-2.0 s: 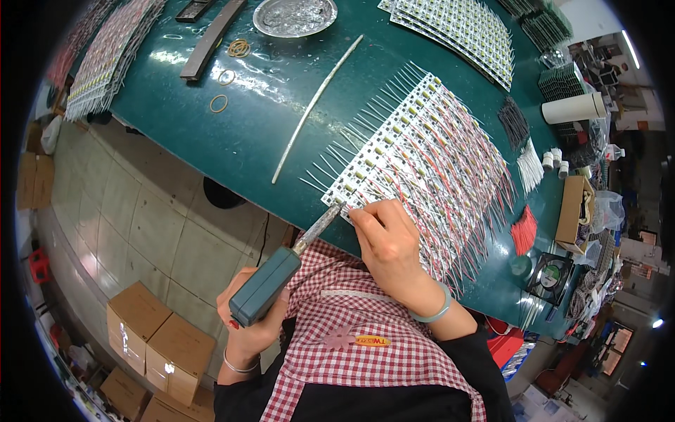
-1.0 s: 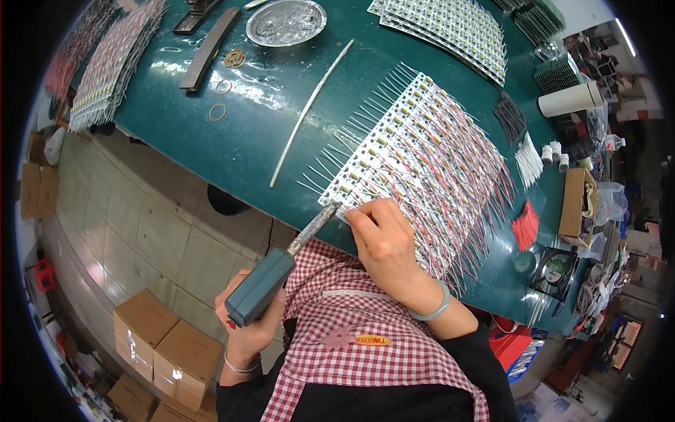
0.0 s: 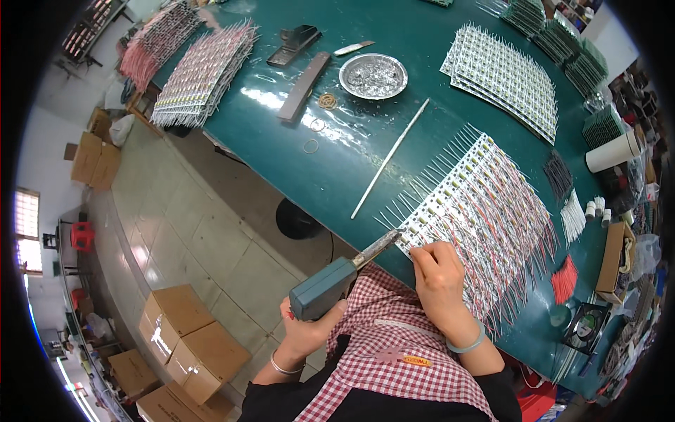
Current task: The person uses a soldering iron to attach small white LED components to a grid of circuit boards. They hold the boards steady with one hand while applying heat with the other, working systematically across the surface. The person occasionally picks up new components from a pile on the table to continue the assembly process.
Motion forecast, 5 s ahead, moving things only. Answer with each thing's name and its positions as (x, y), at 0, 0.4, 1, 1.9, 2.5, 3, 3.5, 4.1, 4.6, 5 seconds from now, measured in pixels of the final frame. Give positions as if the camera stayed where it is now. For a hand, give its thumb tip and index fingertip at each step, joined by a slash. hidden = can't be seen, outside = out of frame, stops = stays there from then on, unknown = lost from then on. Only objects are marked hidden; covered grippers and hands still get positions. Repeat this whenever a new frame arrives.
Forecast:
teal soldering gun: (333, 280) (331, 279) (339, 289) (331, 284) (337, 272) (347, 274) (360, 271) (376, 271) (384, 268) (372, 242)
left hand: (344, 304)/(336, 286) (348, 303)/(337, 283) (346, 309)/(339, 297) (342, 306)/(334, 288) (352, 295)/(343, 278) (360, 296)/(353, 276) (373, 292)/(366, 273) (390, 294)/(382, 274) (398, 291)/(388, 274) (390, 270)/(377, 243)
right hand: (418, 259)/(415, 250) (419, 262)/(414, 250) (415, 259)/(414, 251) (419, 262)/(415, 252) (439, 279)/(441, 275) (473, 288)/(478, 282) (475, 287)/(480, 280) (476, 302)/(487, 291) (480, 307)/(492, 296) (562, 269)/(567, 269)

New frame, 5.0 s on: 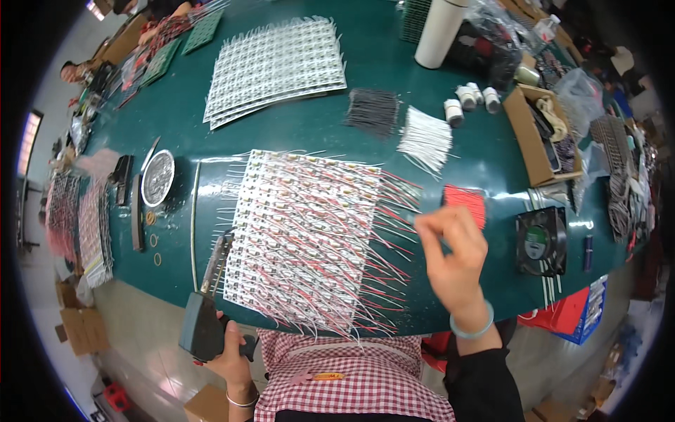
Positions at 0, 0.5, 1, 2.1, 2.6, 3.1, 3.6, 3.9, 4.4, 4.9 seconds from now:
teal soldering gun: (204, 312) (117, 339) (83, 359) (157, 257) (164, 249) (161, 251) (172, 237) (199, 221) (226, 208) (234, 208)
small bunch of short black wires: hidden hidden (375, 119) (374, 114) (371, 115) (320, 132) (283, 147) (274, 159) stops
left hand: (232, 325)/(210, 310) (132, 338)/(117, 331) (99, 355)/(92, 348) (176, 267)/(166, 260) (185, 264)/(170, 251) (180, 267)/(165, 253) (190, 255)/(177, 240) (213, 243)/(202, 230) (233, 226)/(225, 222) (240, 224)/(233, 223)
right hand: (422, 225)/(426, 223) (397, 145)/(394, 137) (380, 132)/(379, 121) (386, 121)/(383, 117) (388, 117)/(376, 113) (337, 136)/(334, 133) (300, 146)/(288, 144) (291, 165)/(279, 158) (295, 175)/(279, 161) (294, 175)/(279, 161)

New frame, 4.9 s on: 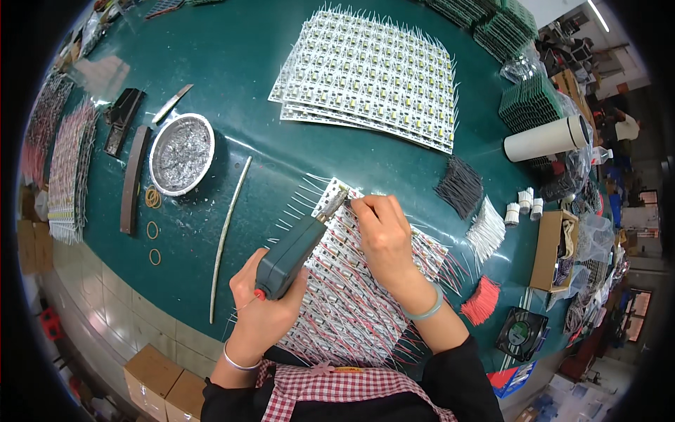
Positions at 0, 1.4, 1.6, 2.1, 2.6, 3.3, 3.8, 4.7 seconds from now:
teal soldering gun: (296, 246) (275, 258) (277, 261) (285, 260) (288, 260) (276, 264) (267, 268) (283, 274)
small bunch of short black wires: (351, 200) (362, 224) (348, 213) (349, 214) (348, 215) (347, 216) (350, 232) (339, 226)
left hand: (302, 270)/(293, 265) (283, 284)/(271, 273) (285, 288)/(275, 273) (288, 284)/(282, 276) (291, 285)/(284, 278) (286, 289)/(273, 276) (278, 296)/(265, 282) (285, 297)/(277, 292)
right hand: (366, 221)/(358, 202) (384, 246)/(372, 225) (365, 237)/(355, 214) (362, 237)/(354, 217) (360, 237)/(354, 217) (360, 238)/(353, 218) (367, 256)/(359, 235) (355, 246)/(345, 226)

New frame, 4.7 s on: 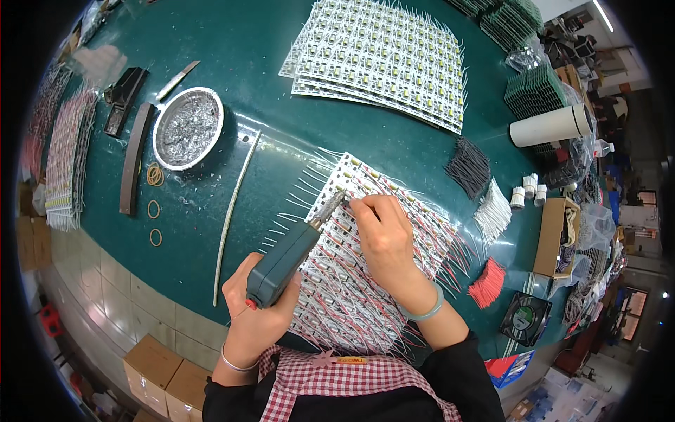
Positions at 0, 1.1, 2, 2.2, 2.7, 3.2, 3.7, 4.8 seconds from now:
teal soldering gun: (292, 251) (267, 256) (282, 266) (281, 266) (266, 268) (262, 273) (272, 278) (276, 279)
small bunch of short black wires: (350, 202) (359, 219) (347, 213) (344, 212) (349, 214) (338, 228) (338, 223) (337, 222)
left hand: (294, 275)/(286, 270) (278, 282)/(265, 269) (286, 287)/(279, 281) (284, 289)/(277, 281) (278, 293)/(265, 281) (273, 298)/(261, 288) (278, 299)/(269, 291) (280, 299)/(272, 293)
right hand: (365, 223)/(356, 202) (375, 240)/(367, 222) unknown

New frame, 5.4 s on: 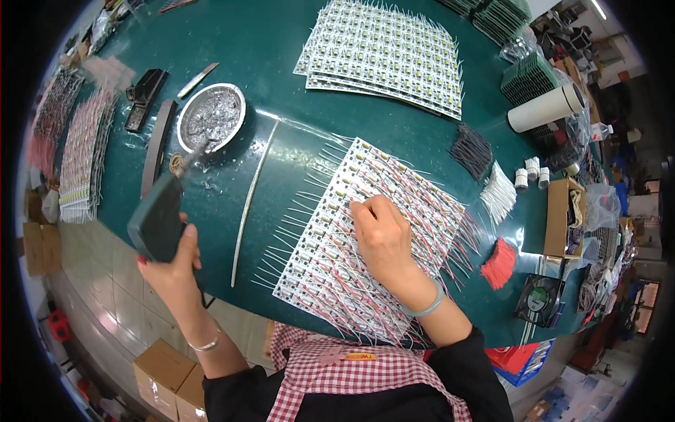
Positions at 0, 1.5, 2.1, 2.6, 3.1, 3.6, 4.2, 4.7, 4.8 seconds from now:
teal soldering gun: (164, 207) (286, 268) (273, 270) (267, 275) (277, 279) (281, 278) (273, 278) (267, 278) (267, 278)
small bunch of short black wires: (352, 203) (344, 215) (346, 215) (338, 228) (338, 226) (335, 223) (337, 223) (332, 227) (332, 227)
left hand: (188, 225)/(172, 209) (290, 288)/(283, 282) (285, 293)/(271, 280) (279, 297)/(266, 287) (284, 300)/(275, 291) (287, 298)/(278, 291) (281, 300)/(272, 292) (278, 300)/(265, 289) (278, 300)/(265, 289)
right hand: (358, 215)/(354, 207) (355, 227)/(349, 220) (357, 228)/(351, 221) (349, 241)/(344, 233) (347, 237)/(343, 230) stops

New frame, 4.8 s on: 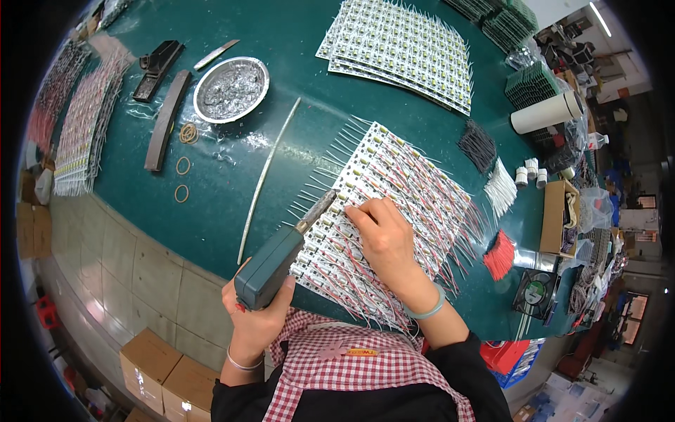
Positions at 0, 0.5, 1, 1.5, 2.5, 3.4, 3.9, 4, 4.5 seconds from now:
teal soldering gun: (280, 255) (280, 256) (290, 259) (294, 258) (274, 262) (284, 272) (283, 272) (286, 271) (276, 274)
small bunch of short black wires: (346, 208) (351, 209) (351, 208) (349, 206) (354, 222) (344, 218) stops
left hand: (289, 279)/(276, 267) (290, 280)/(278, 268) (295, 280)/(288, 270) (296, 278)/(287, 277) (286, 287)/(271, 275) (289, 291)/(278, 290) (288, 291)/(279, 287) (290, 290)/(280, 288) (286, 295)/(275, 283)
right hand: (362, 223)/(352, 210) (363, 219)/(358, 213) (360, 216)/(357, 212) (361, 218)/(356, 212) (365, 233)/(363, 227) (351, 228)/(350, 225) stops

